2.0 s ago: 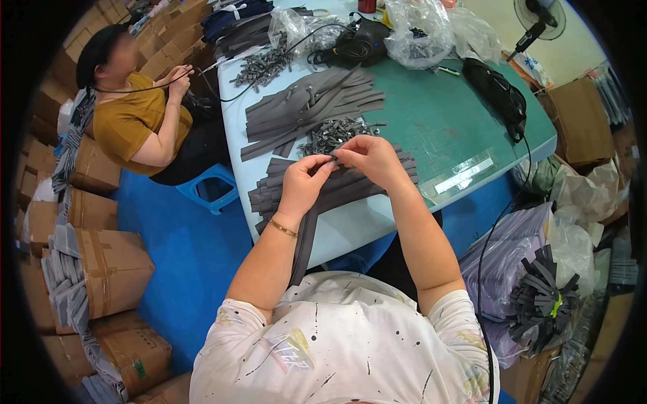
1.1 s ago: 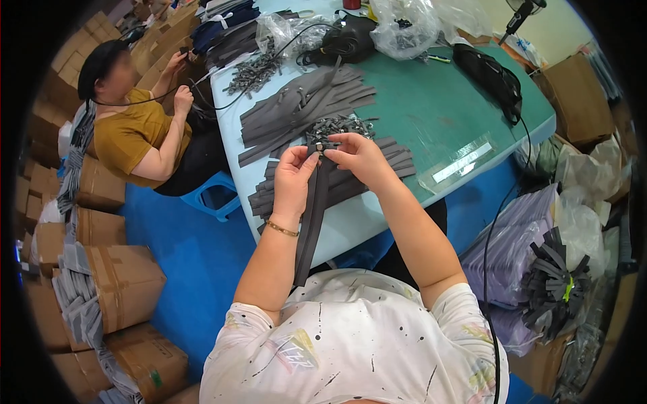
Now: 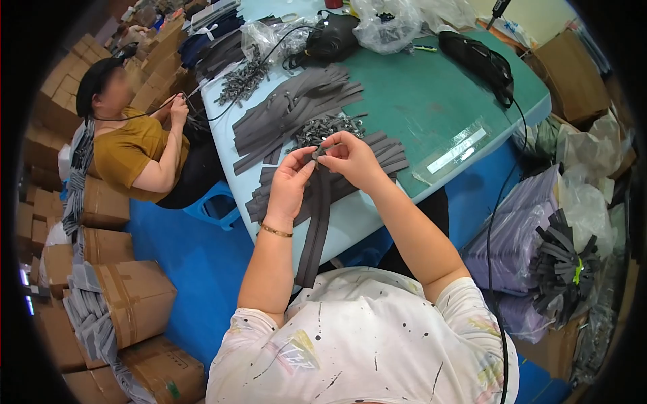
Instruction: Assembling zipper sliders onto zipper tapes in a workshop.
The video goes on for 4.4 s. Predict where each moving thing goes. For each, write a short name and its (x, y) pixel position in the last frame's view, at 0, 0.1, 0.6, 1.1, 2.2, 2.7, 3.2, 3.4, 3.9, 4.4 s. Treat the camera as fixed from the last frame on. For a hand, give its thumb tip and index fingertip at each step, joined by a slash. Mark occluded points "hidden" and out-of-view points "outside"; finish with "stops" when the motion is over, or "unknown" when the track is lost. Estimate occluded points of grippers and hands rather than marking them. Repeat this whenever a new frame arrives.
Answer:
grey zipper tape: (319, 218) (320, 217) (318, 219) (319, 218) (319, 219) (318, 220) (316, 216) (316, 137) (303, 102) hidden
left hand: (313, 164)/(315, 149) (312, 162)/(310, 149) (313, 163)/(314, 158) (321, 168)/(324, 164) (322, 171)/(326, 167) (326, 172)/(330, 172) (323, 176)/(327, 176) (313, 153)/(302, 166) (291, 117)/(286, 112) (304, 142)/(302, 137)
right hand: (321, 159)/(324, 149) (323, 159)/(322, 145) (324, 162)/(318, 150) (326, 161)/(321, 149) (327, 165)/(325, 158) (325, 166)/(325, 160) (326, 159)/(324, 158) (357, 89)/(354, 93) (353, 107)/(363, 91) (330, 193)/(323, 182)

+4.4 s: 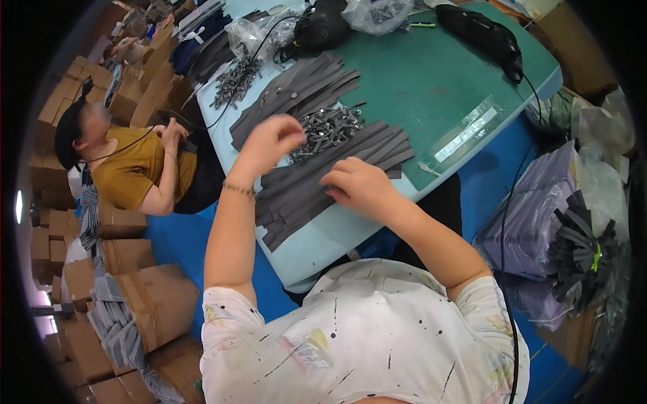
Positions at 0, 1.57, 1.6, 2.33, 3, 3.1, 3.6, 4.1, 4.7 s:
grey zipper tape: hidden (365, 173) (365, 173) (317, 217) (315, 219) (315, 219) (315, 219) (321, 209) (319, 223)
metal zipper slider: hidden hidden hidden (338, 128) (322, 146) (323, 146) (323, 147) (327, 148) (318, 153)
left hand: (302, 140)/(300, 134) (339, 217)/(339, 207) (340, 217)/(340, 207) (298, 153)/(307, 146) (321, 156)/(325, 157) (321, 157)/(325, 158) (323, 158)/(325, 158) (309, 151)/(302, 139) (313, 158)/(319, 142)
right hand: (334, 191)/(326, 181) (350, 216)/(342, 208) (352, 217)/(344, 208) (342, 135)/(342, 135) (326, 142)/(326, 142) (326, 142)/(327, 142) (327, 148)/(330, 146) (329, 148)/(334, 143) (325, 159)/(330, 153)

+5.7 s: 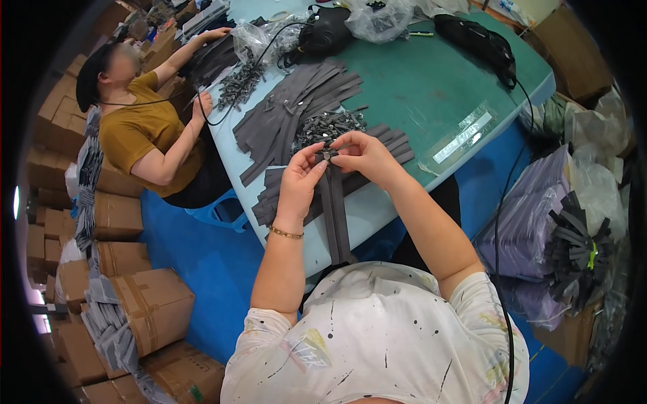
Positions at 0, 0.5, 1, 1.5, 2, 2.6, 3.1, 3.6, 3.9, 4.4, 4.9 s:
metal zipper slider: (328, 154) (328, 156) (330, 155) (331, 154) (333, 155) (335, 156) (335, 158) (334, 161) (338, 157) (338, 154) (343, 161)
left hand: (325, 162)/(328, 149) (325, 164)/(327, 159) (327, 164)/(329, 159) (333, 166)/(330, 178) (333, 165)/(332, 177) (334, 166)/(336, 173) (337, 168)/(336, 162) (337, 168)/(339, 162) (340, 168)/(343, 165) (339, 165)/(347, 166) (344, 169)/(351, 172)
right hand: (334, 160)/(335, 149) (335, 162)/(325, 150) (336, 160)/(327, 149) (338, 159)/(329, 148) (340, 162)/(332, 150) (342, 161)/(334, 152) (343, 158)/(341, 153) (341, 163)/(341, 158) (346, 157)/(344, 150) (342, 155)/(345, 150) (347, 165)/(350, 158)

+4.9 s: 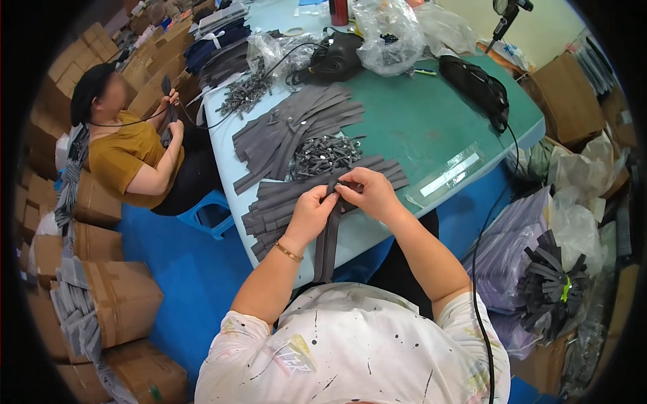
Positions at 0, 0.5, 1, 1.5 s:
grey zipper tape: (328, 230) (326, 226) (317, 166) hidden
left hand: (337, 193)/(342, 197) (336, 190)/(337, 191) (312, 173)/(307, 180) (284, 196)/(281, 187)
right hand: (340, 189)/(343, 183) (340, 182)/(336, 181) (353, 125)/(355, 135) (314, 194)/(316, 188)

